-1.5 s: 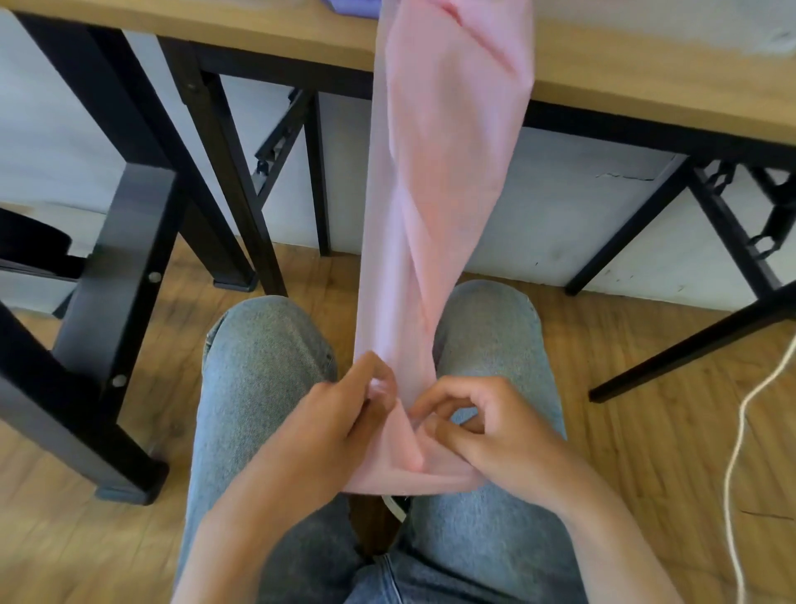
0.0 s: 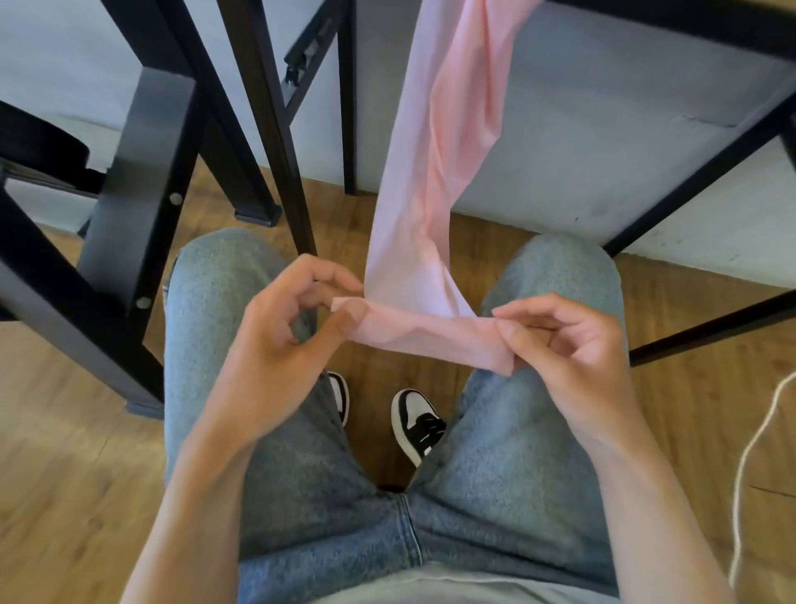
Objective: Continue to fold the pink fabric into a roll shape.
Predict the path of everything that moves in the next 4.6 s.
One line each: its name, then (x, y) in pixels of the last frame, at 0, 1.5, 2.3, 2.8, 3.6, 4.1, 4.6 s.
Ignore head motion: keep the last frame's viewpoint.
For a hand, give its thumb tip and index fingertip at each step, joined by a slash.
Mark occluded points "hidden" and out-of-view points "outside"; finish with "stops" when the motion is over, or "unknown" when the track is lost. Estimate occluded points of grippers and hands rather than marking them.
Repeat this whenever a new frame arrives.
long pink fabric strip: (423, 331) (426, 276) (419, 273) (423, 275) (418, 271) (411, 273) (411, 276)
left hand: (360, 300)/(360, 286) (335, 282)/(352, 253) (325, 287)/(331, 266) (327, 245)/(342, 232) (339, 271)/(348, 244) (323, 272)/(331, 256) (324, 271)/(330, 240)
right hand: (501, 324)/(494, 315) (496, 269)/(505, 260) (491, 282)/(490, 252) (508, 267)/(502, 244) (497, 254)/(497, 244) (506, 272)/(493, 250) (478, 258)/(487, 239)

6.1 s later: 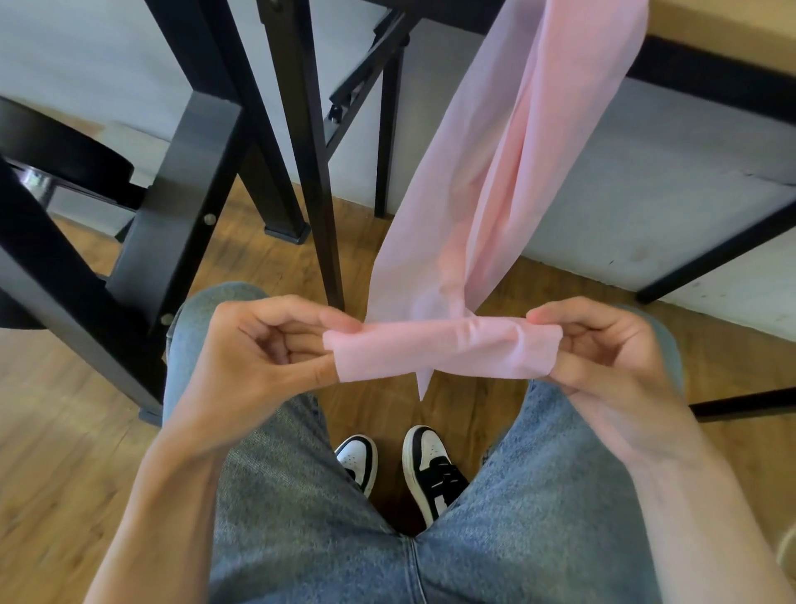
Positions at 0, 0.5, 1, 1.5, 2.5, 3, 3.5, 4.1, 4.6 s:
left hand: (356, 360)/(360, 325) (340, 313)/(345, 312) (353, 310)/(347, 309) (349, 354)/(358, 325) (346, 358)/(357, 325) (349, 315)/(350, 297) (363, 361)/(367, 330) (366, 353)/(373, 314) (369, 337)/(370, 318)
right hand: (553, 366)/(529, 325) (527, 324)/(537, 311) (538, 330)/(543, 330) (552, 354)/(543, 323) (561, 363)/(541, 326) (535, 332)/(537, 315) (511, 366)/(533, 336) (521, 339)/(517, 331) (532, 362)/(531, 321)

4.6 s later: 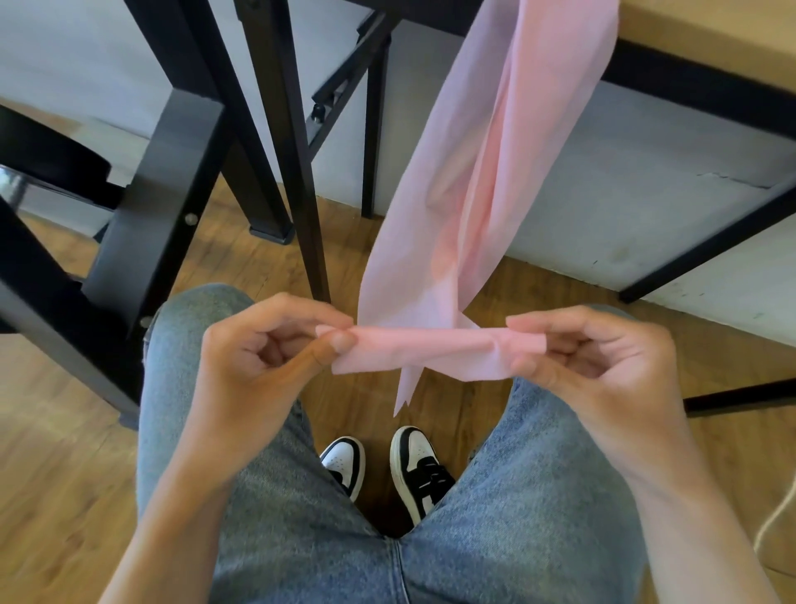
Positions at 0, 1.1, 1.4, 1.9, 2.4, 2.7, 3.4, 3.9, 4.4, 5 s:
long pink fabric strip: (433, 347) (426, 348) (429, 326) (421, 346) (427, 355) (432, 362) (416, 398) (406, 427) (401, 432) (402, 362)
left hand: (350, 339)/(350, 320) (339, 357)/(340, 309) (353, 327)/(351, 309) (345, 344)/(348, 316) (347, 316)/(346, 318) (361, 319)/(355, 323) (386, 369)/(383, 369) (370, 393)/(366, 400) (362, 396)/(363, 394) (355, 359)/(356, 340)
right hand: (512, 363)/(511, 323) (511, 359)/(513, 322) (517, 331)/(522, 327) (504, 357)/(505, 335) (519, 319)/(508, 329) (526, 323)/(509, 331) (442, 350)/(432, 373) (435, 389)/(424, 407) (432, 398)/(424, 415) (473, 353)/(464, 358)

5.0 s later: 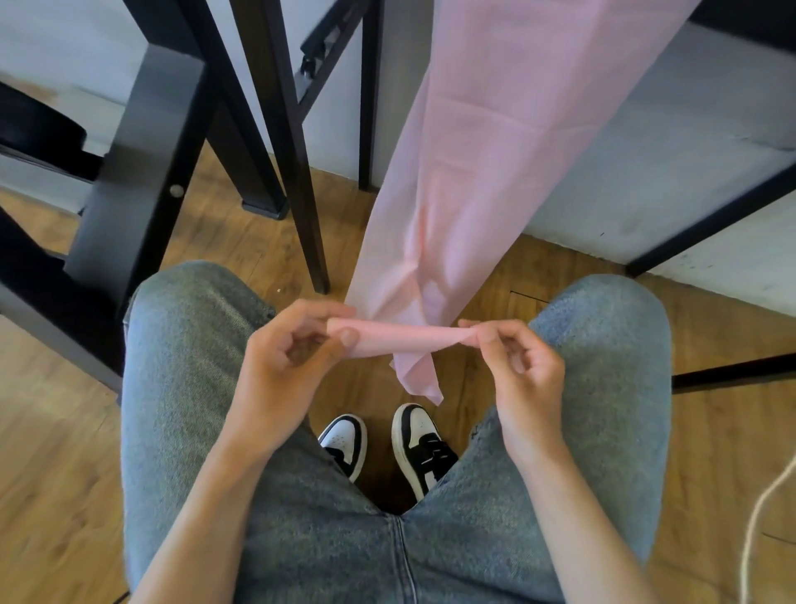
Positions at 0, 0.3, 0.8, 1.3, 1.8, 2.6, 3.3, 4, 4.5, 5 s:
left hand: (354, 336)/(355, 316) (342, 335)/(343, 317) (338, 339)/(343, 321) (344, 348)/(342, 317) (338, 329)/(342, 303) (344, 336)/(347, 312) (341, 334)/(348, 310) (346, 335)/(343, 314) (350, 343)/(353, 322) (352, 343)/(349, 318)
right hand: (480, 328)/(470, 333) (478, 316)/(468, 324) (471, 323)/(466, 318) (479, 329)/(471, 322) (475, 337)/(468, 318) (470, 343)/(470, 322) (468, 343)/(467, 321) (478, 331)/(467, 320) (473, 335)/(469, 329) (486, 326)/(478, 311)

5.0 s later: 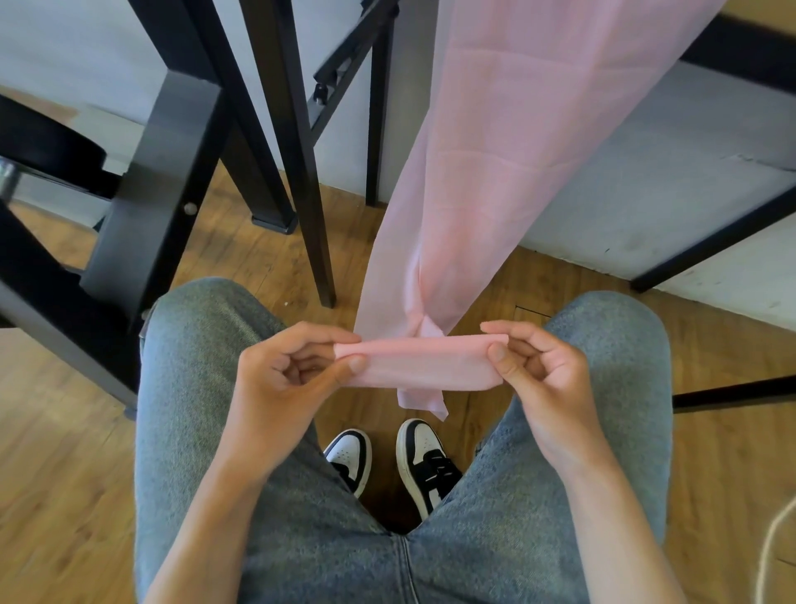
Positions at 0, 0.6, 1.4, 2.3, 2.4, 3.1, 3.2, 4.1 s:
long pink fabric strip: (422, 359) (411, 357) (416, 357) (412, 357) (409, 355) (406, 356) (409, 357) (397, 331)
left hand: (361, 363)/(358, 338) (353, 356)/(353, 330) (357, 350)/(359, 331) (359, 336)/(355, 337) (363, 346)/(354, 321) (350, 346)/(348, 328) (357, 349)/(355, 327) (335, 328)/(334, 289)
right hand: (492, 347)/(485, 332) (472, 363)/(471, 338) (490, 334)/(480, 314) (481, 332)/(472, 338) (483, 331)/(469, 345) (478, 342)/(467, 343) (489, 335)/(474, 344) (459, 326)/(459, 316)

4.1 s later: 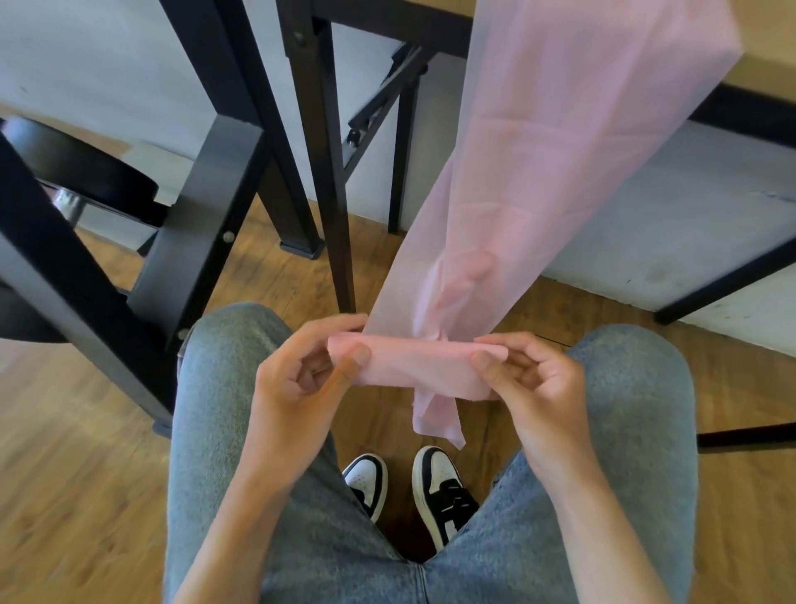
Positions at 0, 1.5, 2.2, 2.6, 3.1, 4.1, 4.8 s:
long pink fabric strip: (420, 361) (458, 172) (484, 201) (480, 197) (481, 200) (491, 200) (504, 211)
left hand: (363, 356)/(363, 320) (386, 155)/(380, 105) (400, 190)/(391, 133) (384, 205)/(386, 146) (383, 203)/(383, 140) (386, 193)/(390, 139) (403, 203)/(411, 132)
right hand: (479, 358)/(479, 347) (554, 144)/(539, 145) (598, 161)/(597, 152) (628, 170)/(624, 151) (629, 177)/(620, 152) (598, 220)/(612, 163) (627, 219)/(625, 180)

